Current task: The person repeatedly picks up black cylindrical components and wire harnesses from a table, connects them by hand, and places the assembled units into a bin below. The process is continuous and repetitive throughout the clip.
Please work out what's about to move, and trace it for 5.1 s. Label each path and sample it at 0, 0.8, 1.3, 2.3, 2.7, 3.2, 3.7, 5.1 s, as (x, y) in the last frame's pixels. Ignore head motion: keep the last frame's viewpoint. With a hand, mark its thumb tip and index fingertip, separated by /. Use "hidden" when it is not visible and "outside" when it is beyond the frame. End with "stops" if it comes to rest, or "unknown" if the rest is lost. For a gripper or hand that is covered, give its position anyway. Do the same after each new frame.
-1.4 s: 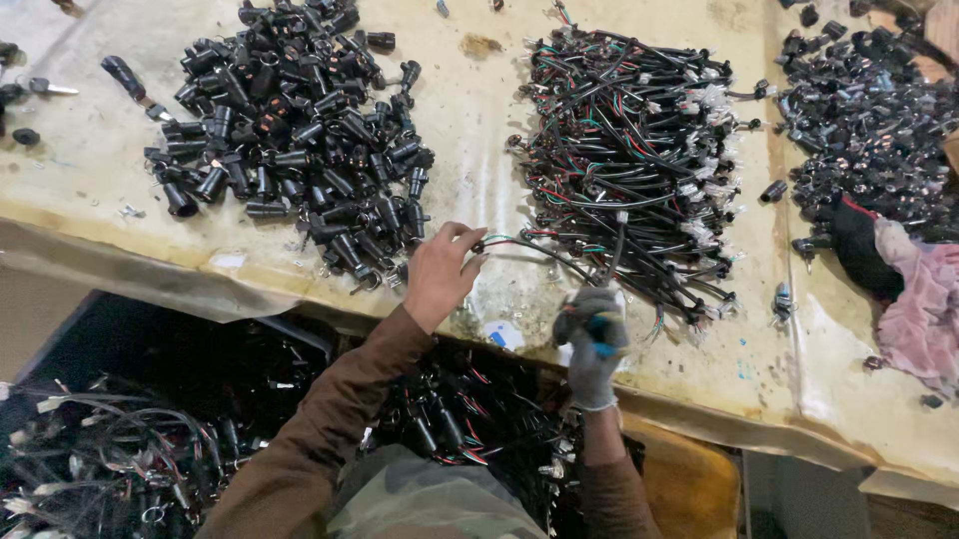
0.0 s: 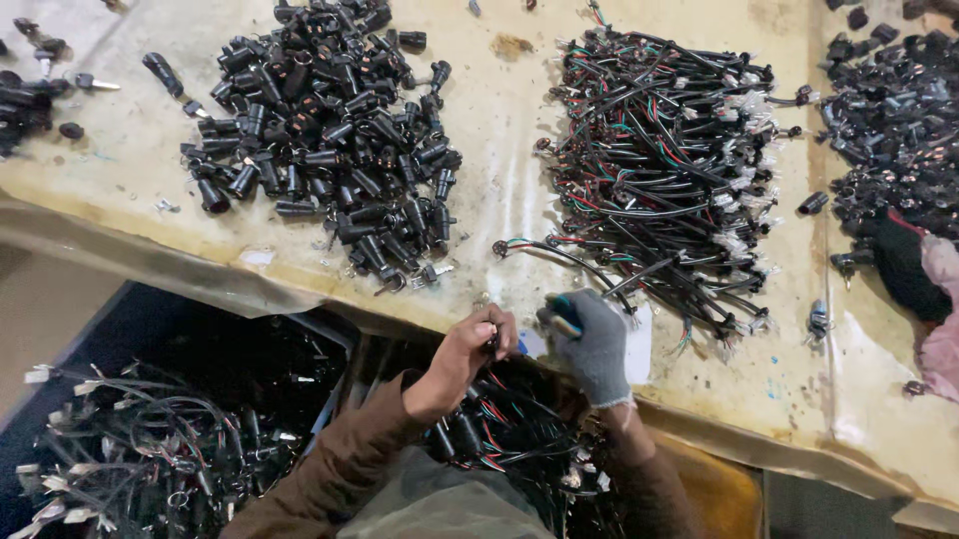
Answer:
blue-handled pliers: (562, 316) (559, 340) (542, 355) (574, 351) (560, 353) (542, 385) (519, 311) (635, 438)
black lock cylinder: (489, 337) (495, 334) (494, 339) (497, 334) (502, 351) (489, 372) (453, 300) (518, 454)
black wire harness: (614, 287) (563, 278) (563, 278) (563, 278) (563, 278) (563, 278) (568, 278) (543, 362)
left hand: (489, 324)/(505, 337) (501, 350)/(511, 309) (486, 355)/(508, 316) (498, 352)/(502, 313) (500, 373)/(521, 330) (489, 388)/(508, 342) (463, 320)/(457, 276) (534, 485)/(538, 445)
right hand: (545, 315)/(554, 304) (518, 339)/(529, 323) (516, 344)/(526, 329) (546, 333)/(553, 326) (532, 353)/(533, 339) (512, 379)/(514, 365) (514, 331)/(518, 304) (653, 479)/(599, 448)

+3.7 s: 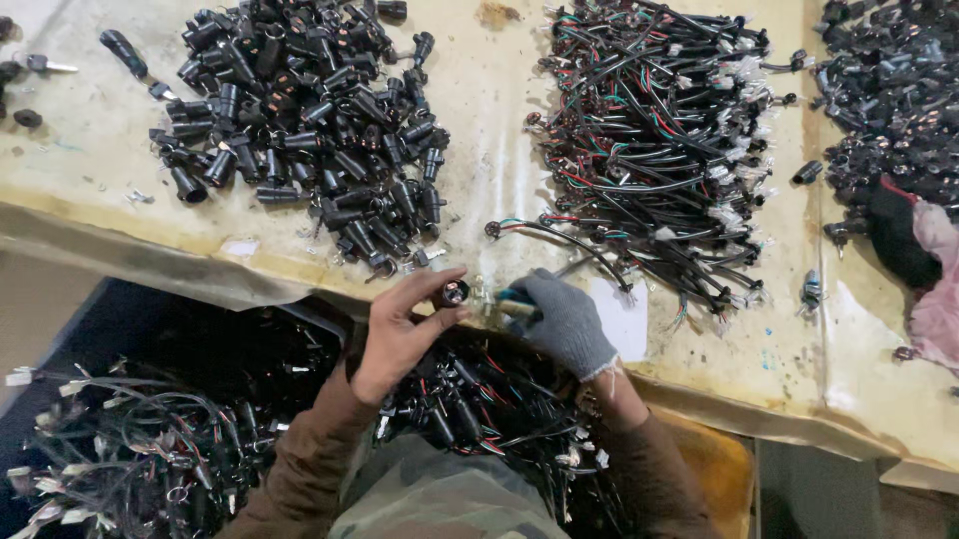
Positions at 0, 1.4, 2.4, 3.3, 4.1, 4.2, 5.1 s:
blue-handled pliers: (517, 304) (636, 431) (520, 284) (525, 303) (557, 399) (556, 403) (612, 385)
black lock cylinder: (451, 293) (518, 447) hidden hidden hidden hidden hidden
black lock cylinder: hidden hidden hidden (486, 305) (504, 391) (505, 400) (522, 425)
black wire harness: (566, 269) (543, 355) hidden hidden hidden hidden hidden
black wire harness: (562, 237) (562, 237) (590, 270) (599, 288) (541, 314) (525, 313) (547, 329)
left hand: (461, 313)/(454, 269) (535, 478)/(537, 438) (459, 338)/(484, 313) (483, 301)/(502, 289) (520, 423)/(525, 398) (514, 425)/(511, 400) (536, 442)/(532, 418)
right hand: (512, 324)/(516, 297) (654, 472)/(600, 441) (512, 268)/(524, 260) (521, 313)/(529, 290) (543, 399)/(538, 390) (525, 424)/(520, 405) (604, 408)/(580, 401)

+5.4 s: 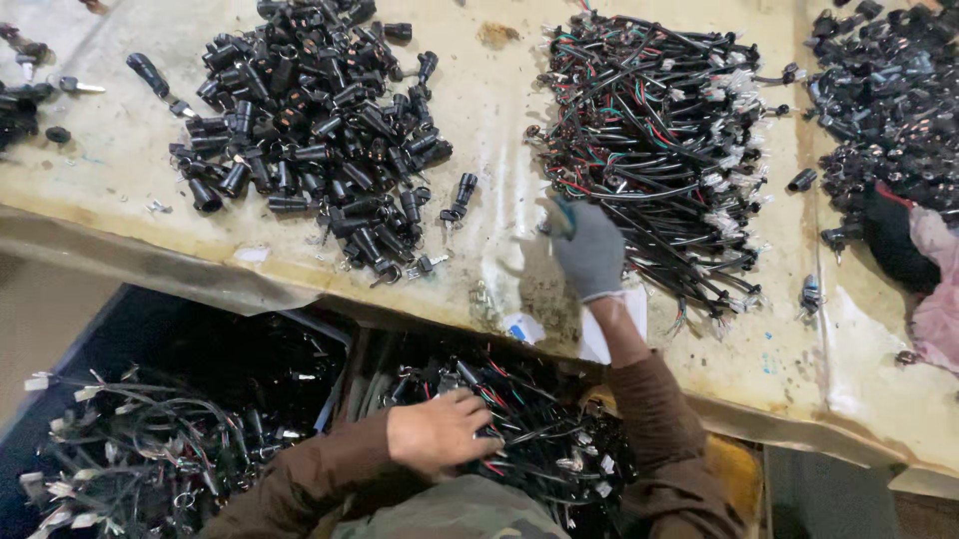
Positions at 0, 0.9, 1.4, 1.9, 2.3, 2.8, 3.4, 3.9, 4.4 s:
blue-handled pliers: (560, 217) (523, 274) (526, 280) (542, 396) (579, 384) (618, 407) (603, 369) (672, 226) (535, 288)
black lock cylinder: (465, 190) (494, 276) (497, 373) (487, 388) (498, 386) (509, 423) (512, 408) hidden hidden
black wire harness: hidden (597, 248) (587, 253) (498, 275) (503, 305) (517, 326) (509, 316) hidden hidden
left hand: (463, 477)/(512, 449) (524, 294)/(497, 254) (508, 384)/(514, 383) (517, 418)/(521, 390) (511, 413)/(506, 391) (535, 454)/(540, 425) (524, 434)/(528, 404) (494, 359)/(511, 325) (469, 195)/(462, 157)
right hand: (553, 227)/(559, 218) (518, 284)/(524, 256) (524, 278)/(533, 270) (513, 398)/(515, 378) (514, 383)/(534, 373) (606, 405)/(577, 418) (589, 370)/(572, 385) (662, 211)/(666, 207) (527, 294)/(538, 277)

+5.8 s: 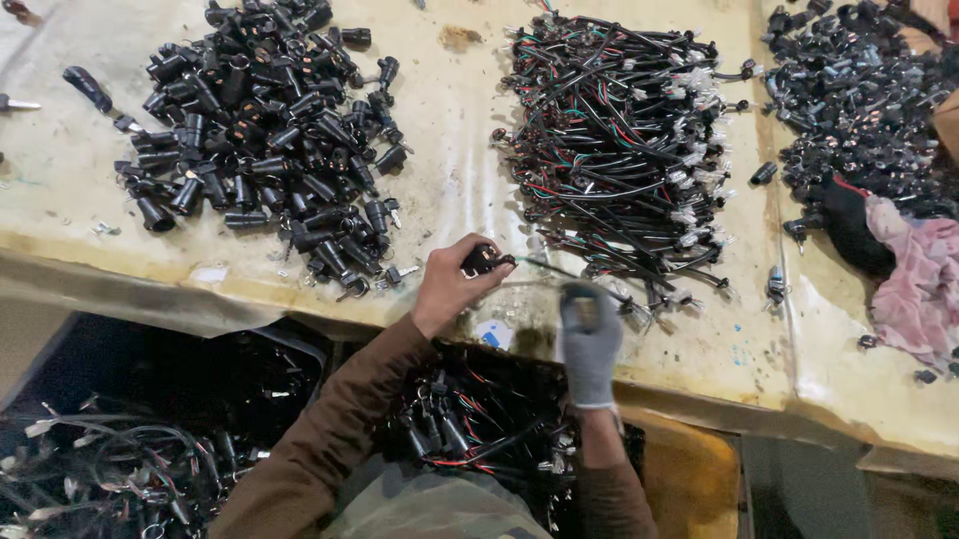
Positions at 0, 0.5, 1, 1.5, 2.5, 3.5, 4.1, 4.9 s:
blue-handled pliers: (584, 311) (525, 312) (531, 311) (530, 383) (624, 389) (508, 296) (541, 300) (532, 390)
black lock cylinder: (481, 260) (450, 328) (481, 342) (489, 397) (506, 453) hidden hidden hidden
black lock cylinder: hidden hidden hidden hidden hidden (404, 233) (463, 333) (472, 352)
black wire harness: hidden hidden (569, 281) (457, 316) (487, 350) hidden hidden hidden
black wire harness: (566, 273) (553, 265) (548, 273) (548, 273) (548, 273) (579, 265) (595, 264) (554, 311)
left hand: (506, 268)/(494, 253) (444, 322)/(463, 328) (494, 359)/(502, 345) (502, 418)/(511, 384) (518, 476)/(525, 443) (430, 247)/(413, 221) (444, 293)/(488, 314) (474, 344)/(488, 345)
right hand: (558, 290)/(564, 281) (521, 325)/(527, 303) (534, 315)/(537, 294) (501, 398)/(507, 372) (617, 411)/(591, 424) (505, 308)/(515, 282) (522, 296)/(538, 286) (512, 379)/(520, 363)

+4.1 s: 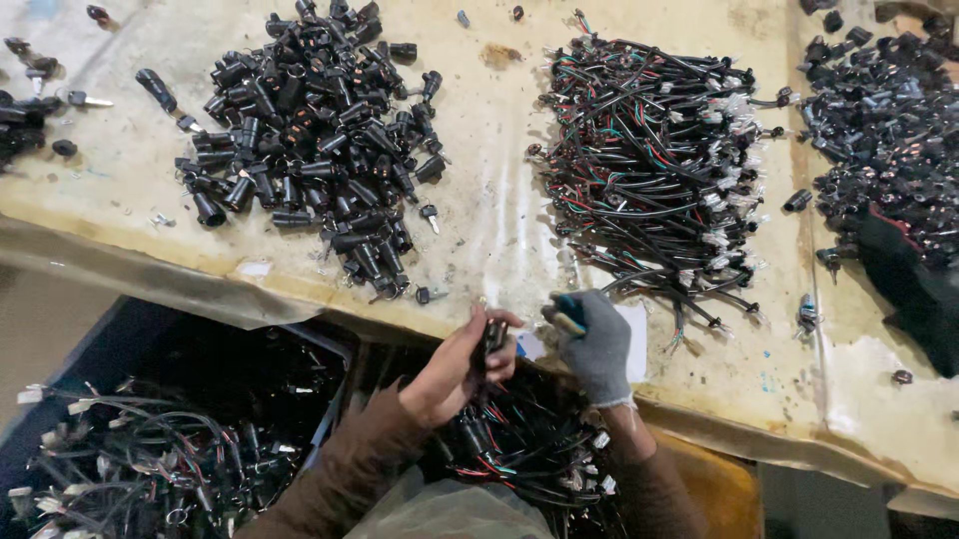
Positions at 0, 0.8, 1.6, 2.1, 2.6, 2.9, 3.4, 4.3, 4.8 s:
blue-handled pliers: (566, 314) (555, 403) (656, 420) (640, 418) (588, 246) (666, 254) (558, 300) stops
black lock cylinder: (489, 343) (497, 362) (515, 428) (535, 430) hidden hidden hidden hidden hidden
black lock cylinder: hidden hidden hidden hidden hidden hidden hidden (459, 152) (457, 197)
black wire harness: (622, 281) (580, 326) (550, 349) (566, 334) hidden hidden hidden hidden hidden
left hand: (472, 302)/(514, 325) (501, 354)/(513, 356) (530, 439)/(533, 411) (551, 448)/(553, 415) (488, 428)/(529, 388) (465, 147)/(438, 103) (487, 255)/(484, 230) (465, 181)/(468, 163) (480, 290)/(463, 263)
right hand: (547, 309)/(564, 300) (535, 391)/(544, 376) (623, 408)/(613, 407) (614, 423)/(592, 426) (568, 251)/(593, 241) (666, 207)/(647, 215) (558, 312)/(559, 279) (556, 300)/(562, 280) (552, 297)/(562, 284)

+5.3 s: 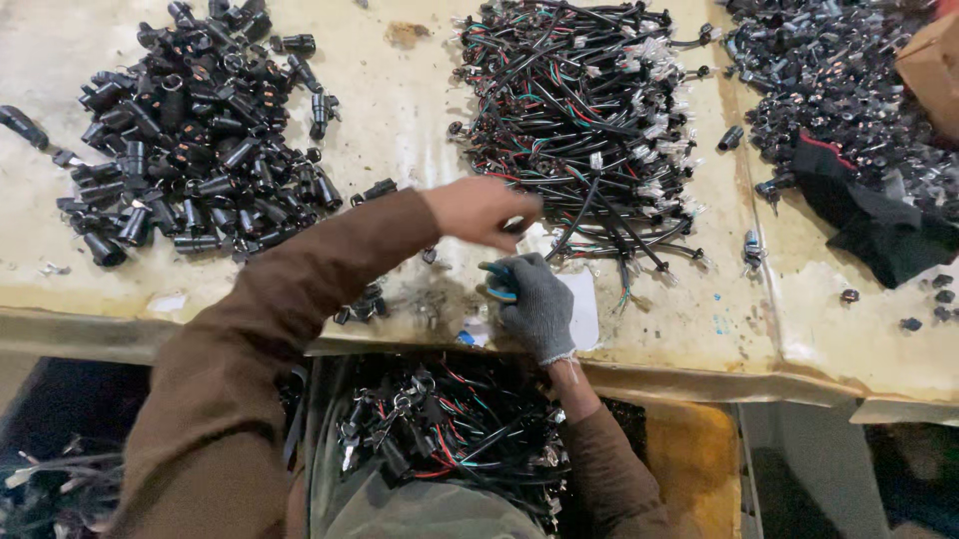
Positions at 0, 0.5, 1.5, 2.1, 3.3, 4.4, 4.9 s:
blue-handled pliers: (501, 280) (495, 282) (503, 287) (558, 337) (560, 444) (495, 295) (568, 370)
black lock cylinder: hidden hidden (457, 315) (433, 351) (466, 461) hidden hidden
black lock cylinder: hidden hidden (375, 250) (375, 250) (375, 250) (390, 249) (442, 374)
black wire harness: (578, 214) (578, 214) (578, 214) (549, 262) (452, 356) hidden hidden
black wire harness: hidden hidden hidden hidden hidden (577, 269) (540, 290)
left hand: (519, 250)/(527, 224) (452, 215)/(483, 210) (445, 320)/(476, 299) (442, 364)/(455, 349) (488, 484)/(492, 452) (410, 268)/(395, 247) (474, 394)/(481, 375)
right hand: (490, 287)/(499, 266) (488, 288)/(499, 265) (491, 293)/(500, 281) (502, 324)/(514, 317) (529, 456)/(512, 459) (496, 311)/(502, 286) (500, 345)/(513, 337)

